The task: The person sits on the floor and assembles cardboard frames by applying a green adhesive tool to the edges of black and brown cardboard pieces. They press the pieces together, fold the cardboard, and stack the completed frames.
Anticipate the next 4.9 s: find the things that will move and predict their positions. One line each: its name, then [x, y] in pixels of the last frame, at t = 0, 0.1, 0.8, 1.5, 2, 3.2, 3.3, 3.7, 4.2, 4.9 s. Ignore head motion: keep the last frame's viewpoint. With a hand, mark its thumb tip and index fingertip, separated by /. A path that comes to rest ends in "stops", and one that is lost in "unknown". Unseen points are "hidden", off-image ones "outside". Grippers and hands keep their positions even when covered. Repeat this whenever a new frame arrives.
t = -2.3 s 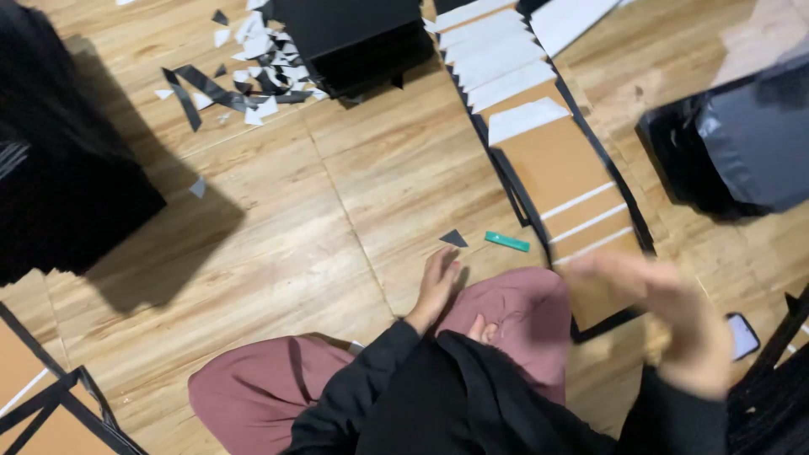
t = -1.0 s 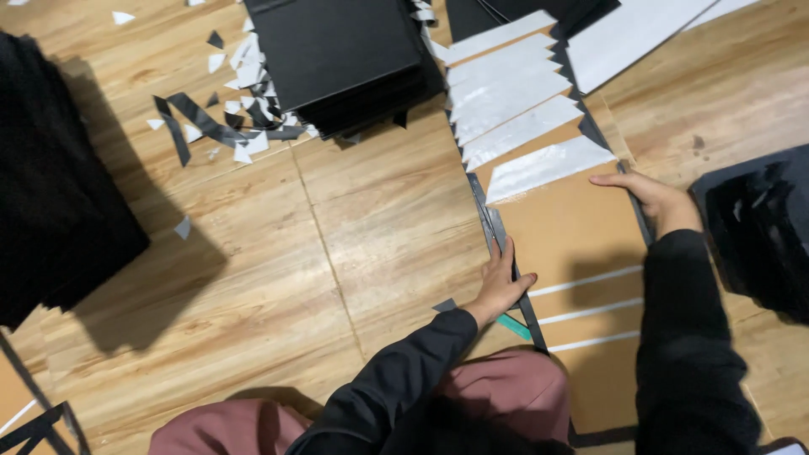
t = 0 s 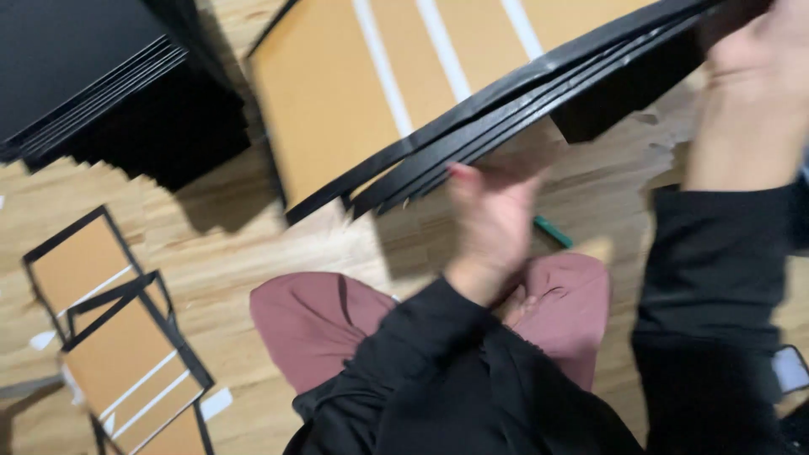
green plastic tool: [552, 231] [552, 231] [552, 231] [543, 224] [543, 221] [461, 159] [439, 150] [438, 158] [451, 199] [457, 188]
black-edged cardboard panel with wide flap: [506, 44] [474, 66] [414, 129] [371, 176] [372, 179] [350, 166] [348, 163] [347, 164] [349, 177] [347, 188]
left hand: [471, 170]/[514, 136] [441, 171]/[460, 137] [412, 200]/[404, 194] [431, 197]/[446, 172] [470, 184]/[472, 184] [436, 200]/[432, 199] [434, 197]/[430, 198] [431, 192]/[431, 194] [446, 224]/[429, 211] [450, 217]/[443, 218]

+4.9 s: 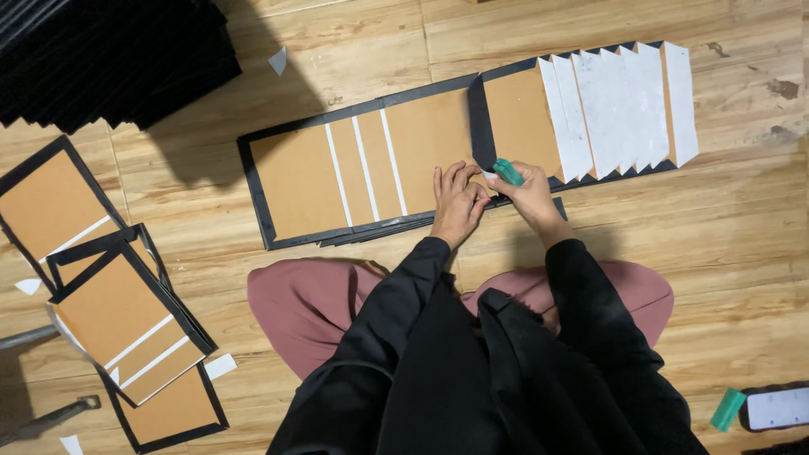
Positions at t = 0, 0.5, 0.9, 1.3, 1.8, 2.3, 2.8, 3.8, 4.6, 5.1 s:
green plastic tool: [508, 172] [494, 175] [499, 172] [498, 195] [474, 92] [490, 185] [475, 218] [581, 214] [572, 201] [578, 203]
black-edged cardboard panel with wide flap: [367, 166] [366, 167] [367, 164] [368, 162] [370, 160] [368, 158] [365, 163] [314, 178] [262, 192] [262, 192]
black-edged brown cardboard panel: [516, 118] [516, 118] [516, 118] [516, 118] [516, 118] [516, 118] [516, 118] [516, 118] [516, 118] [446, 129]
left hand: [490, 199]/[481, 200] [489, 196]/[475, 162] [488, 195]/[485, 173] [487, 196]/[472, 189] [489, 197]/[471, 192] [486, 194]/[483, 162] [468, 188]/[477, 164] [430, 197]/[429, 171] [502, 165]/[518, 153] [528, 164]/[538, 158]
right hand: [487, 184]/[498, 184] [483, 184]/[492, 187] [495, 180]/[492, 179] [514, 207]/[505, 191] [487, 105]/[484, 95] [498, 203]/[501, 185] [481, 229]/[481, 215] [575, 212]/[585, 207] [564, 192]/[571, 197] [572, 188]/[572, 185]

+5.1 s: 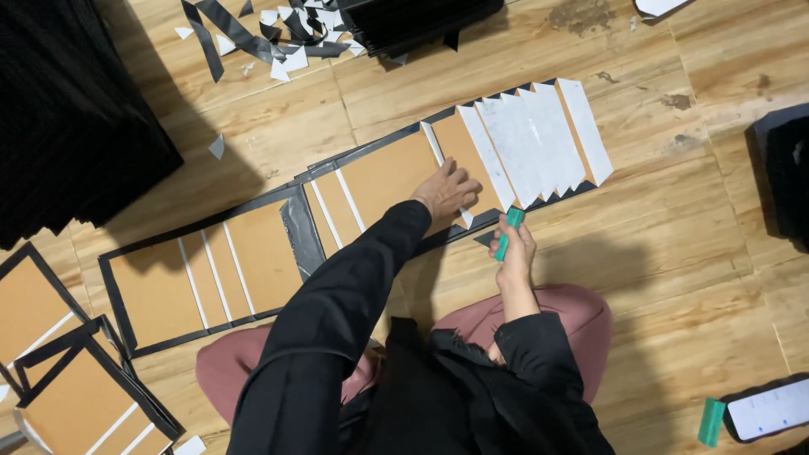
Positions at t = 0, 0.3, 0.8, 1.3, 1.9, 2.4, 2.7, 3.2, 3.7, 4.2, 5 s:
green plastic tool: [509, 234] [518, 230] [453, 159] [427, 151] [452, 230] [524, 220] [504, 217] [532, 221] [538, 219] [531, 210] [467, 212]
black-edged brown cardboard panel: [379, 183] [376, 185] [362, 181] [350, 176] [365, 198] [338, 196] [277, 257] stops
black-edged brown cardboard panel: [465, 154] [465, 154] [465, 154] [465, 154] [465, 154] [465, 154] [465, 154] [421, 165] [420, 163] [401, 174] [395, 169]
left hand: [458, 204]/[467, 197] [451, 215]/[461, 201] [433, 220]/[445, 207] [432, 211]/[431, 206] [435, 219]/[458, 203] [384, 230]/[382, 222] [477, 203]/[488, 188] [490, 202]/[510, 189] [489, 193]/[500, 185] [457, 212]/[472, 192] [445, 197]/[447, 193]
right hand: [500, 221]/[502, 218] [525, 222]/[519, 217] [454, 168]/[456, 151] [431, 162]/[429, 149] [455, 238]/[454, 223] [506, 220]/[527, 212] [489, 222]/[508, 206] [525, 211]/[530, 202] [532, 207]/[538, 198] [533, 204]/[531, 193] [471, 218]/[471, 205]

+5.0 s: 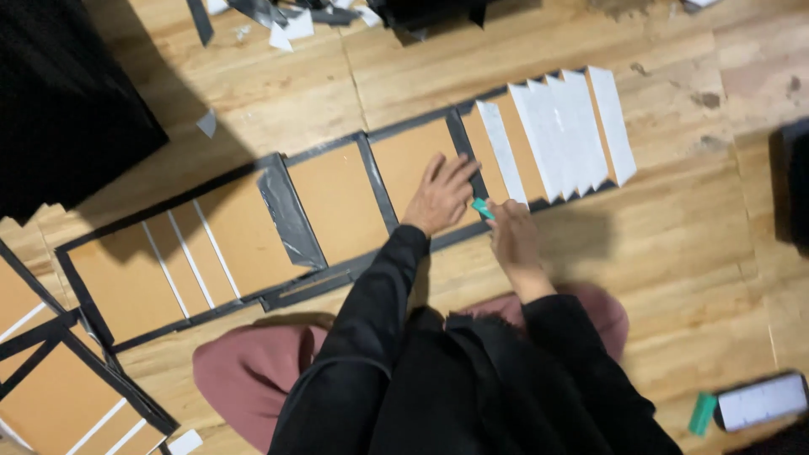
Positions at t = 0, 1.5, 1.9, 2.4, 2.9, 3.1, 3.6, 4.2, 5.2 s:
green plastic tool: [483, 210] [514, 227] [527, 230] [452, 146] [468, 208] [468, 229] [541, 233] [542, 232] [462, 114]
black-edged brown cardboard panel: [411, 162] [325, 228] stops
black-edged brown cardboard panel: [487, 154] [424, 179] [411, 170] [395, 172] [393, 170] [398, 172] [365, 192] [352, 210] [352, 210]
black-edged brown cardboard panel: hidden [497, 154] [497, 154] [497, 154] [497, 154] [497, 154] [497, 154] [448, 161] [430, 159]
left hand: [465, 195]/[466, 191] [507, 203]/[528, 195] [461, 217]/[489, 198] [453, 217]/[460, 202] [444, 211]/[449, 202] [450, 210]/[462, 198] [433, 219]/[438, 207] [500, 191]/[518, 181] [473, 216]/[480, 202]
right hand: [487, 217]/[488, 202] [489, 229]/[503, 221] [534, 219]/[522, 210] [456, 157]/[459, 140] [469, 220]/[474, 205] [473, 240]/[475, 225] [552, 219]/[539, 215] [543, 216]/[542, 212] [468, 129]/[468, 113]

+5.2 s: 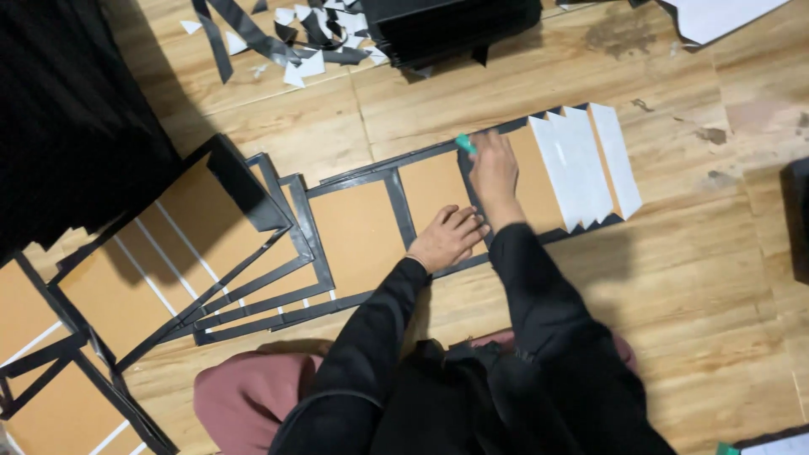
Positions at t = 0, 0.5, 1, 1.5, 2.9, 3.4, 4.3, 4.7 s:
green plastic tool: [466, 145] [491, 253] [584, 272] [556, 263] [505, 139] [510, 146] [585, 268] [565, 262]
black-edged brown cardboard panel: [434, 190] [435, 188] [423, 202] [413, 213] stops
black-edged brown cardboard panel: [533, 177] [533, 177] [533, 177] [488, 180] [463, 193] [465, 189] [446, 190] [421, 193]
left hand: [476, 245]/[483, 231] [473, 241]/[476, 228] [460, 250]/[476, 236] [549, 221]/[590, 210] [511, 239]/[517, 225] [512, 237]/[514, 228] [498, 238]/[512, 232] [451, 256]/[454, 242]
right hand: [473, 160]/[472, 145] [498, 264]/[496, 250] [596, 256]/[579, 253] [538, 249]/[549, 250] [505, 151]/[510, 138] [510, 159]/[519, 151] [590, 254]/[578, 244] [548, 242]/[557, 245]

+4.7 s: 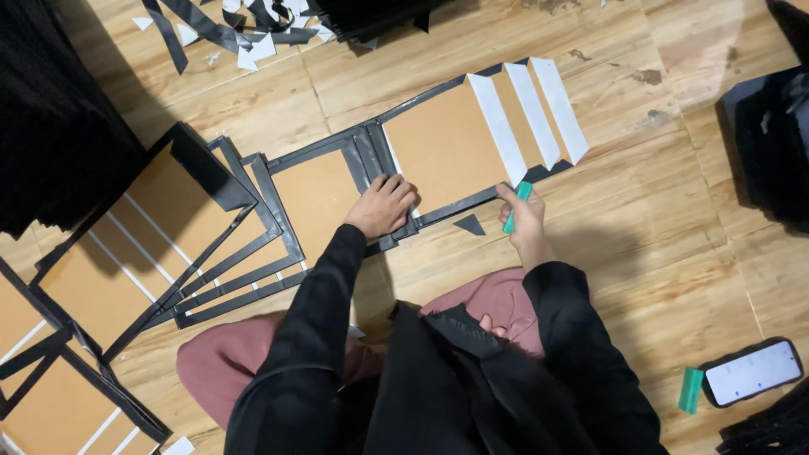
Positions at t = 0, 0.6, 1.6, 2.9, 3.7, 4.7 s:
green plastic tool: [517, 206] [510, 197] [470, 140] [568, 172] [551, 160] [554, 149]
black-edged brown cardboard panel: [445, 145] [428, 149] [413, 132] [417, 151] [400, 153] [400, 153]
black-edged brown cardboard panel: [518, 120] [518, 120] [518, 120] [518, 120] [444, 115] [448, 110]
left hand: [408, 211]/[408, 197] [500, 166]/[504, 166] [465, 196]/[479, 167] [472, 191]/[474, 170] [478, 165]/[493, 156] [479, 163]/[494, 150]
right hand: [499, 189]/[508, 192] [489, 199]/[506, 189] [469, 136]/[473, 122] [576, 169]/[564, 174] [532, 162]/[536, 156] [537, 151]/[540, 142]

